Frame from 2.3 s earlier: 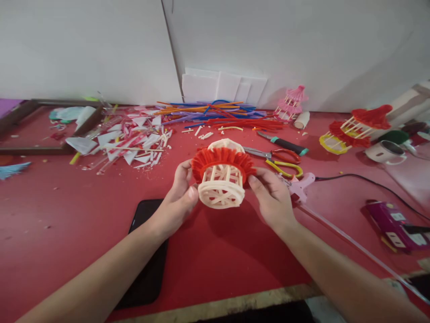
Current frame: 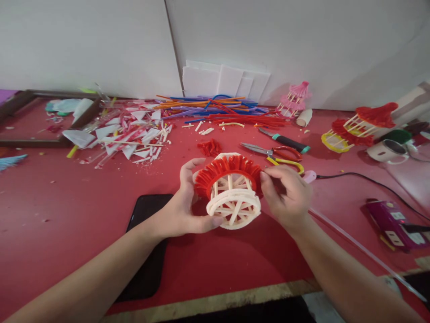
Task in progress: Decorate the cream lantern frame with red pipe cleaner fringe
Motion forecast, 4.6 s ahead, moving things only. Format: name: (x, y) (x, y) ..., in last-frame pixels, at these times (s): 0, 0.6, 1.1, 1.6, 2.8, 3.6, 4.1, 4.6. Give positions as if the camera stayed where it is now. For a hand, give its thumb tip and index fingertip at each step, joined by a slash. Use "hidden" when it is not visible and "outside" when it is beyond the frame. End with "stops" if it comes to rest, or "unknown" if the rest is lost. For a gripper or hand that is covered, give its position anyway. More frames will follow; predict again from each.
left hand: (224, 220)/(208, 164) (225, 219)/(208, 164) (224, 222)/(208, 165) (223, 220)/(209, 166) (226, 222)/(210, 166) (224, 218)/(209, 166) (226, 230)/(211, 166) (227, 221)/(208, 166)

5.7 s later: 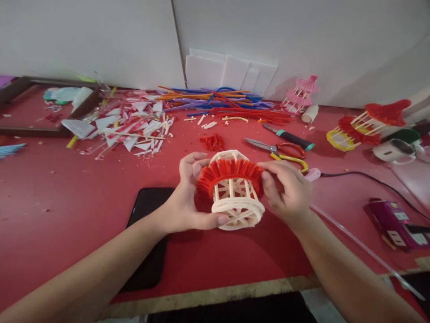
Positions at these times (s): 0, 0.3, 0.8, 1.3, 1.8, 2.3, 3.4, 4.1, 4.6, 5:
cream lantern frame with red fringe: (232, 188) (232, 189) (232, 190) (234, 191) (236, 192) (238, 182) (234, 180) (236, 185) stops
left hand: (230, 221)/(208, 161) (230, 221)/(208, 161) (230, 221)/(209, 161) (232, 222)/(209, 163) (229, 234)/(214, 161) (223, 208)/(209, 155) (229, 213)/(203, 156) (230, 217)/(205, 159) (227, 212)/(203, 158) (230, 217)/(204, 159)
right hand: (264, 174)/(259, 170) (265, 174)/(259, 171) (266, 174)/(262, 177) (263, 176)/(262, 180) (264, 175)/(265, 181) (273, 173)/(270, 178) (268, 171)/(267, 171) (267, 172)/(267, 176) (265, 173)/(267, 177) (268, 173)/(265, 172)

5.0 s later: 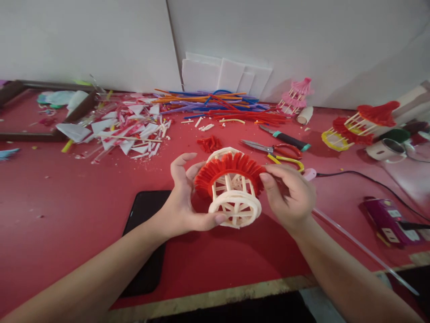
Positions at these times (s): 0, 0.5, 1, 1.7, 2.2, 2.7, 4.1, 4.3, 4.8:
cream lantern frame with red fringe: (232, 187) (231, 188) (230, 189) (232, 193) (232, 194) (232, 195) (231, 196) (231, 196) (230, 193)
left hand: (228, 219)/(201, 161) (230, 223)/(202, 162) (230, 221)/(203, 163) (230, 225)/(207, 164) (230, 229)/(207, 164) (229, 230)/(207, 164) (227, 233)/(206, 160) (230, 240)/(201, 158) (228, 228)/(201, 169)
right hand: (264, 175)/(261, 173) (263, 175)/(261, 179) (261, 175)/(258, 176) (261, 175)/(258, 176) (262, 176)/(259, 178) (260, 178)/(258, 178) (259, 181)/(257, 184) (259, 180)/(258, 185) (262, 173)/(258, 172)

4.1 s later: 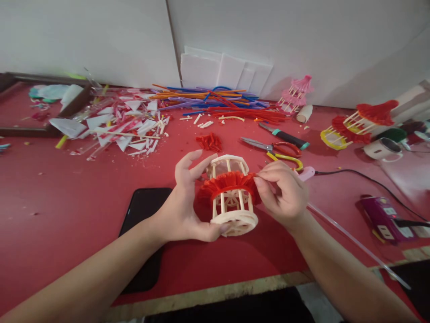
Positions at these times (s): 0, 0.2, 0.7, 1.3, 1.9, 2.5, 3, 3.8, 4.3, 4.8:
cream lantern frame with red fringe: (230, 194) (230, 194) (229, 190) (231, 193) (229, 192) (239, 192) (234, 187) (233, 185) (234, 188) (234, 189)
left hand: (226, 231)/(205, 158) (229, 238)/(200, 155) (227, 225)/(200, 167) (229, 230)/(199, 178) (230, 227)/(202, 176) (231, 247)/(210, 164) (226, 225)/(202, 157) stops
right hand: (258, 179)/(256, 182) (258, 178)/(258, 183) (261, 170)/(257, 170) (262, 172)/(259, 171) (259, 175)/(260, 178) (264, 170)/(262, 179) (266, 170)/(266, 178) (261, 170)/(261, 179) (262, 169)/(259, 174) (264, 171)/(261, 175)

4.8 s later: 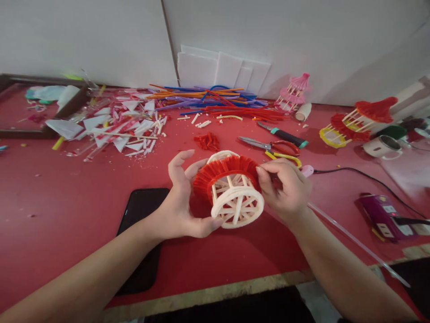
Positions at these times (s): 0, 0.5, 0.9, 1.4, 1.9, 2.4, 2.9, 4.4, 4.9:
left hand: (224, 226)/(201, 157) (224, 224)/(200, 157) (223, 227)/(199, 159) (223, 227)/(203, 161) (224, 229)/(203, 164) (226, 251)/(198, 148) (223, 223)/(198, 149) (225, 225)/(200, 156) (227, 233)/(200, 155)

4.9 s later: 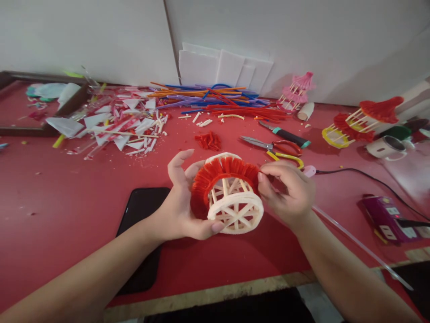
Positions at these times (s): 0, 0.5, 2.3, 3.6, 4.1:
left hand: (228, 234)/(201, 155) (225, 233)/(201, 158) (227, 243)/(204, 164) (223, 228)/(216, 162) (225, 226)/(218, 160)
right hand: (260, 174)/(258, 176) (259, 175)/(257, 179) (257, 180)/(257, 185) (264, 176)/(263, 175) (261, 173)/(261, 177)

